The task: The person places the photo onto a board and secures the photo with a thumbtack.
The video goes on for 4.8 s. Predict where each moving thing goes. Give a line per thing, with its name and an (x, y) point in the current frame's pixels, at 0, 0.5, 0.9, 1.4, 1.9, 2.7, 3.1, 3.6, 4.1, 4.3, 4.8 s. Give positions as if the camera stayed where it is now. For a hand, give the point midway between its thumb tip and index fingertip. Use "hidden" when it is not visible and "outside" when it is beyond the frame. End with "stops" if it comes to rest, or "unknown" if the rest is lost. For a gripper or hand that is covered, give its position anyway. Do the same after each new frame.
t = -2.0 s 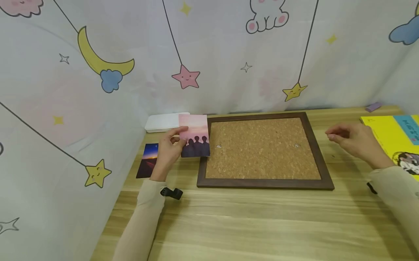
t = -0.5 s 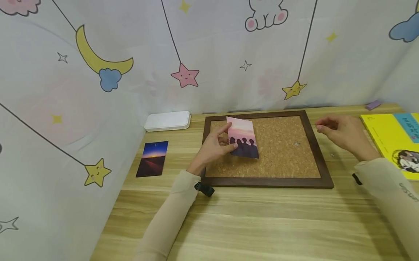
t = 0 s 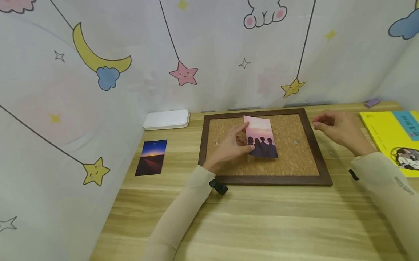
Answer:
pink photo with silhouettes: (261, 137) (276, 140) (282, 141) (287, 141) stops
small thumbtack: hidden hidden hidden (299, 122) (291, 127) (286, 128) stops
left hand: (247, 135) (262, 136) (267, 137) (272, 139) (275, 139) stops
right hand: (306, 124) (304, 122) (300, 122) (294, 121) (286, 126) (281, 129) (282, 128) (283, 129) stops

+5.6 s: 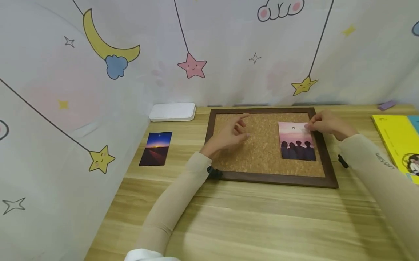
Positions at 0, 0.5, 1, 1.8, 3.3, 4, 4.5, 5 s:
dark blue sunset photo: (156, 149) (156, 149) (162, 148) (158, 148) (174, 148) (204, 136) (220, 136) (230, 141)
small thumbtack: hidden (340, 154) (338, 154) (337, 142) (328, 136) (319, 134) (305, 126) (284, 119)
left hand: (245, 125) (191, 127) (163, 136) (153, 143) (161, 139) (189, 126) (204, 122) (216, 124)
right hand: (302, 128) (322, 135) (333, 152) (330, 141) (322, 131) (314, 133) (300, 126) (279, 118)

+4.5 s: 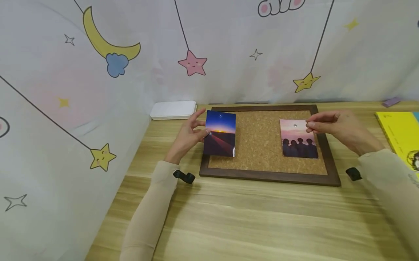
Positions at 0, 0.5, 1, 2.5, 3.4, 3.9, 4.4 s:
dark blue sunset photo: (220, 133) (230, 138) (236, 139) stops
small thumbtack: (306, 123) (285, 116) (266, 117) (244, 123) (238, 120) stops
left hand: (204, 119) (216, 122) (221, 124) (228, 124) stops
right hand: (301, 124) (280, 116) (261, 117) (239, 124) (234, 122) stops

